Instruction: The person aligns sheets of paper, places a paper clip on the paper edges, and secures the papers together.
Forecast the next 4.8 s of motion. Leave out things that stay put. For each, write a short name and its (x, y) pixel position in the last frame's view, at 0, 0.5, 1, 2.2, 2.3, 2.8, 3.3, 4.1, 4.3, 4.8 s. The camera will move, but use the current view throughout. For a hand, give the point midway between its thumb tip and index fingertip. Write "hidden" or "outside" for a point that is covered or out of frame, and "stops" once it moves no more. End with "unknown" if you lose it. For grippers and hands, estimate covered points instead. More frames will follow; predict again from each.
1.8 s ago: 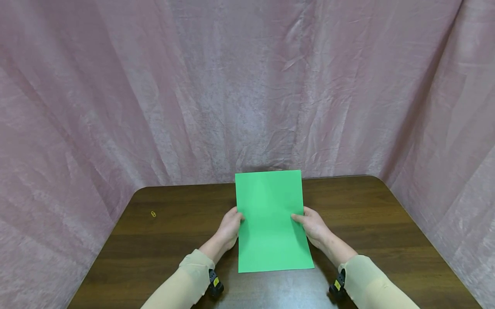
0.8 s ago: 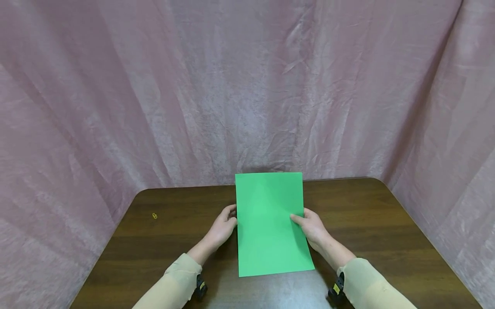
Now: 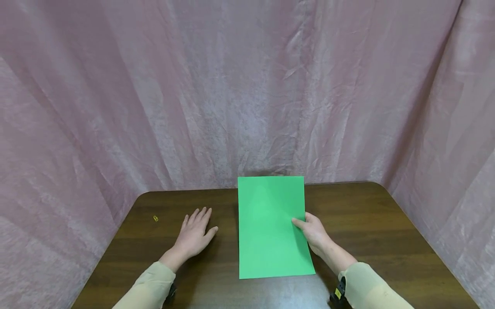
left hand: (213, 217) (187, 219) (168, 220) unknown

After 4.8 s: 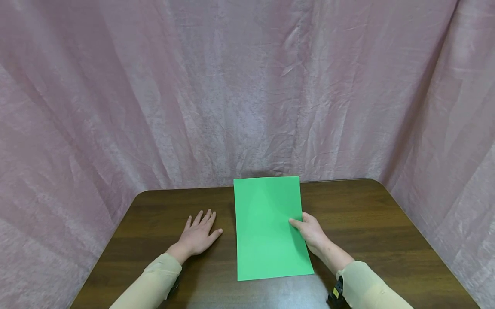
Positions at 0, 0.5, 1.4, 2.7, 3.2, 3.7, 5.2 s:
yellow paper clip: hidden hidden hidden (223, 218) hidden hidden (213, 215)
left hand: (217, 220) (227, 224) unknown

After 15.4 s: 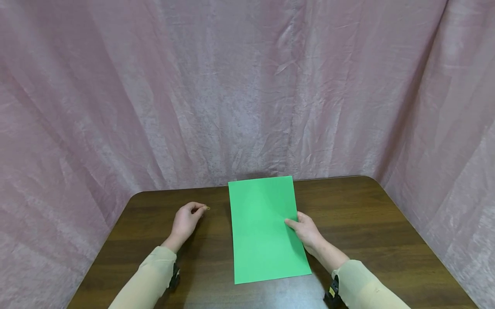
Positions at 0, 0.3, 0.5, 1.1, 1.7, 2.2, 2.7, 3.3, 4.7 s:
yellow paper clip: (207, 208) (210, 207) (210, 204) (213, 199) (215, 193) (220, 188) (222, 186) stops
left hand: (204, 207) (205, 206) (205, 204) (208, 199) (212, 194) (215, 188) (217, 187) (219, 184) (220, 183)

